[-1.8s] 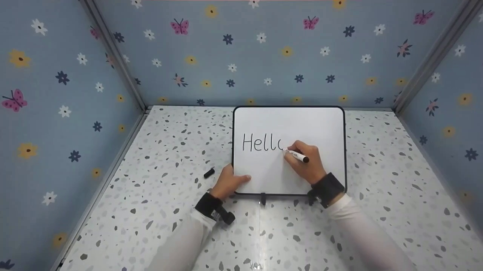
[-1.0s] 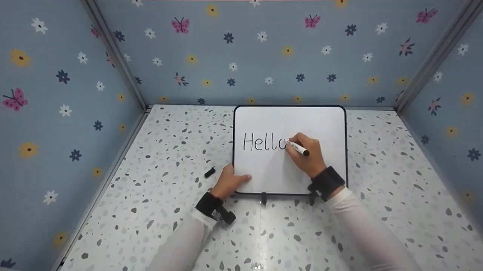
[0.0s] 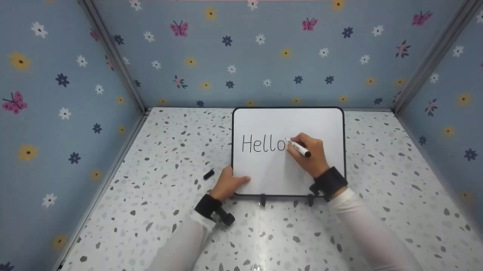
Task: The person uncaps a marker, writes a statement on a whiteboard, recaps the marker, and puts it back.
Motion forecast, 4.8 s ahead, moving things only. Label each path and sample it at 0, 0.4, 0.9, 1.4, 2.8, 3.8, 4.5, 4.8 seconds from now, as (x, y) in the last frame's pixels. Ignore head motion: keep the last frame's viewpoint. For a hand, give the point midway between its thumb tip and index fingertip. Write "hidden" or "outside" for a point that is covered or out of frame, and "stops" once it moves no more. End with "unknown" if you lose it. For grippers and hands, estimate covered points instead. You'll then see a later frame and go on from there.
white marker with black end: (300, 149) (308, 148) (312, 150) (308, 149) (312, 153) (314, 155) (317, 156) (317, 152)
right hand: (286, 140) (295, 141) (298, 143) (295, 142) (299, 146) (301, 147) (303, 149) (304, 145)

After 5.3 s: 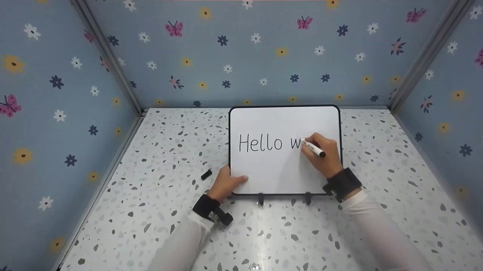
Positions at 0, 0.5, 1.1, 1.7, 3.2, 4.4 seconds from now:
white marker with black end: (315, 148) (319, 150) (316, 152) (319, 156) (319, 149) (326, 148)
right hand: (301, 141) (304, 142) (302, 143) (304, 149) (305, 142) (311, 141)

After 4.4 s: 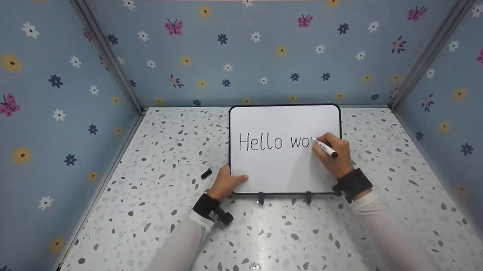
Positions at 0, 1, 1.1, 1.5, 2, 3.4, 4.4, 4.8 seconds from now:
white marker with black end: (326, 148) (325, 156) (325, 156) (326, 152) (328, 148) (332, 141) (332, 151) (333, 155)
right hand: (312, 140) (312, 148) (311, 148) (312, 144) (314, 141) (318, 134) (318, 145) (319, 148)

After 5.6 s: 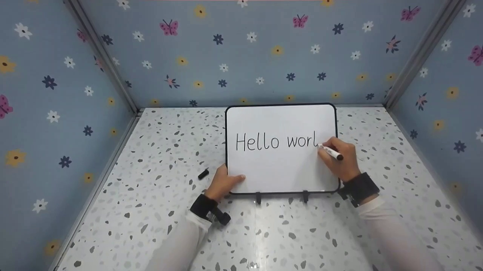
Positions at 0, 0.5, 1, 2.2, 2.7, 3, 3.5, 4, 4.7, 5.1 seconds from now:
white marker with black end: (331, 151) (339, 148) (338, 146) (335, 151) (338, 152) (339, 151) (342, 146) (339, 140) (339, 143) (339, 147)
right hand: (318, 146) (324, 141) (323, 140) (320, 144) (323, 145) (324, 144) (326, 139) (324, 133) (324, 136) (324, 139)

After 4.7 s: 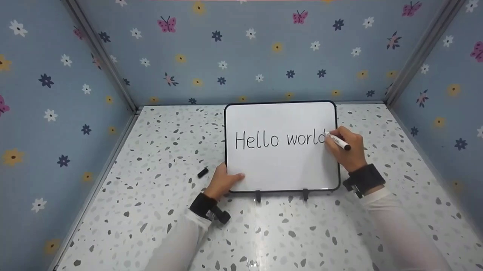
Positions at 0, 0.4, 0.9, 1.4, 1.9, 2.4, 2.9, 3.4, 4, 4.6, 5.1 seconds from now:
white marker with black end: (339, 141) (339, 145) (339, 149) (340, 151) (346, 142) (345, 137) (344, 141) (344, 146) (345, 149) stops
right hand: (324, 134) (324, 137) (325, 142) (325, 143) (331, 134) (330, 130) (330, 132) (330, 138) (330, 141) stops

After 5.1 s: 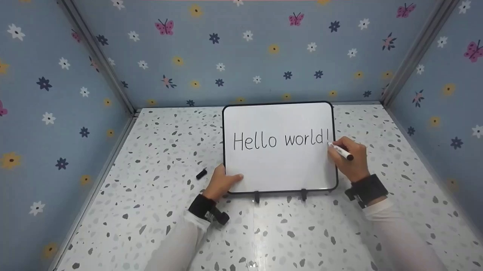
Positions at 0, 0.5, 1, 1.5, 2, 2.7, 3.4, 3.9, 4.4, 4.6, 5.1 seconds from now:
white marker with black end: (341, 151) (341, 151) (341, 152) (342, 154) (338, 164) (329, 177) (324, 181) (322, 184) (319, 183) (317, 182) (308, 183)
black marker cap: (201, 174) (201, 174) (201, 174) (201, 174) (201, 174) (201, 174) (202, 174) (203, 175) (221, 169) (240, 172) (268, 184)
left hand: (233, 167) (233, 167) (234, 167) (233, 167) (233, 166) (216, 154) (195, 177) (197, 176) (216, 169) (235, 172) (264, 184)
right hand: (327, 144) (327, 144) (327, 144) (326, 146) (321, 156) (310, 171) (305, 175) (302, 178) (299, 178) (296, 178) (290, 180)

